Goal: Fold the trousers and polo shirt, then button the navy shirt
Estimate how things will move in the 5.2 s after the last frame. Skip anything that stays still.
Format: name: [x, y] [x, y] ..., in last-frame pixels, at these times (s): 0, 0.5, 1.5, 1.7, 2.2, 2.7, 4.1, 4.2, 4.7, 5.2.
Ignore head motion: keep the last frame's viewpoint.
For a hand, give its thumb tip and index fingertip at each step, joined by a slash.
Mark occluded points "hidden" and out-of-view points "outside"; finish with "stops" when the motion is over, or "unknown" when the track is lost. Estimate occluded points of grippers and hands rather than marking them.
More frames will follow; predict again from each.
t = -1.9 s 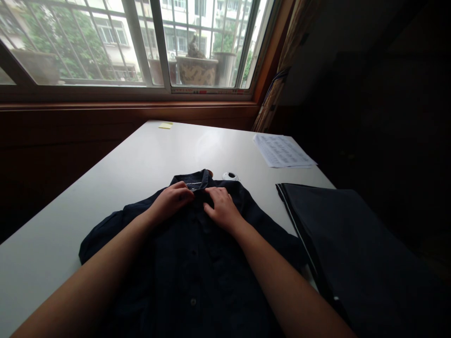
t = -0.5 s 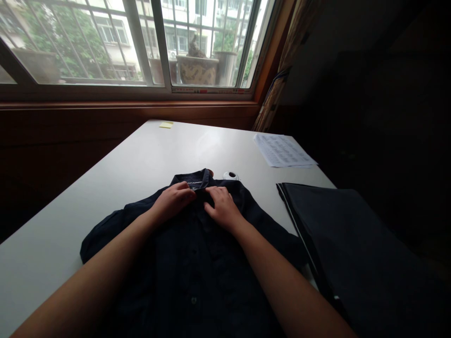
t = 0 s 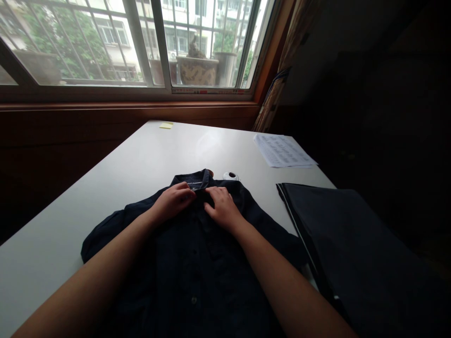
navy button-up shirt: [195, 257] [195, 257] [196, 260] stops
left hand: [192, 198]/[195, 198] [192, 198]/[196, 198] [181, 192]/[187, 187] [180, 194]/[187, 189] [181, 189]/[188, 188] [187, 217]/[191, 215] [193, 220]/[195, 222] [194, 221]/[196, 221] [199, 222]/[203, 218] [198, 219]/[200, 222]
right hand: [206, 203]/[203, 191] [206, 204]/[203, 191] [204, 204]/[201, 195] [205, 207]/[201, 196] [200, 228]/[202, 215] [207, 224]/[204, 219] [210, 218]/[207, 218] stops

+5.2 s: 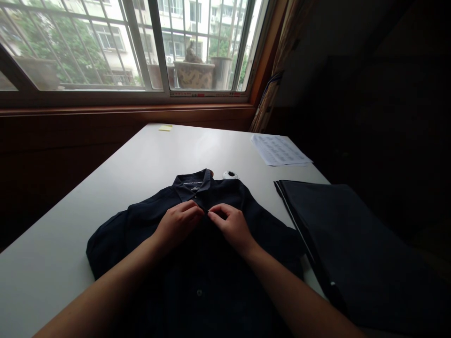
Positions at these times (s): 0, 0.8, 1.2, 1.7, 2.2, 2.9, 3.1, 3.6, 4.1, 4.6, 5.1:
left hand: [201, 216]/[203, 218] [198, 214]/[200, 215] [192, 219]/[199, 217] [196, 218]/[199, 215] [195, 217]/[197, 219] stops

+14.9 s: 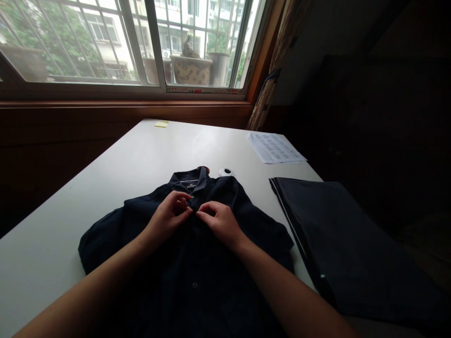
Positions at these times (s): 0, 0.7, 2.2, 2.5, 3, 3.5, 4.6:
left hand: [193, 211]/[191, 200] [193, 210]/[191, 200] [182, 211]/[187, 197] [179, 210]/[179, 195] [187, 218]/[198, 211] [182, 220]/[194, 215] [182, 223]/[194, 224]
right hand: [198, 213]/[198, 214] [199, 213]/[199, 214] [198, 221]/[200, 200] [207, 214]/[210, 194] [210, 210]/[212, 193] stops

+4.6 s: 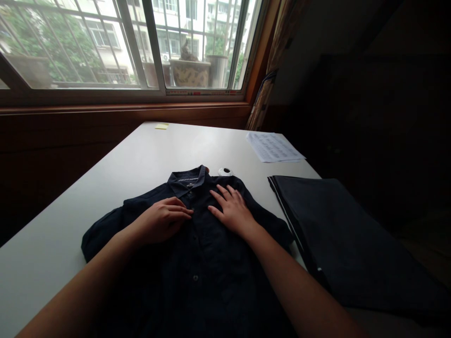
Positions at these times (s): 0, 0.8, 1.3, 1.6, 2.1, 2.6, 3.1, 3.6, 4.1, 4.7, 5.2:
left hand: [183, 220]/[195, 221] [183, 222]/[190, 225] [182, 220]/[194, 219] [182, 220]/[194, 218] [183, 220]/[195, 219] [190, 234]/[194, 234] [192, 237]/[195, 238] [191, 236]/[196, 240] [189, 233]/[193, 238] [191, 233]/[193, 236] [196, 233]/[198, 233]

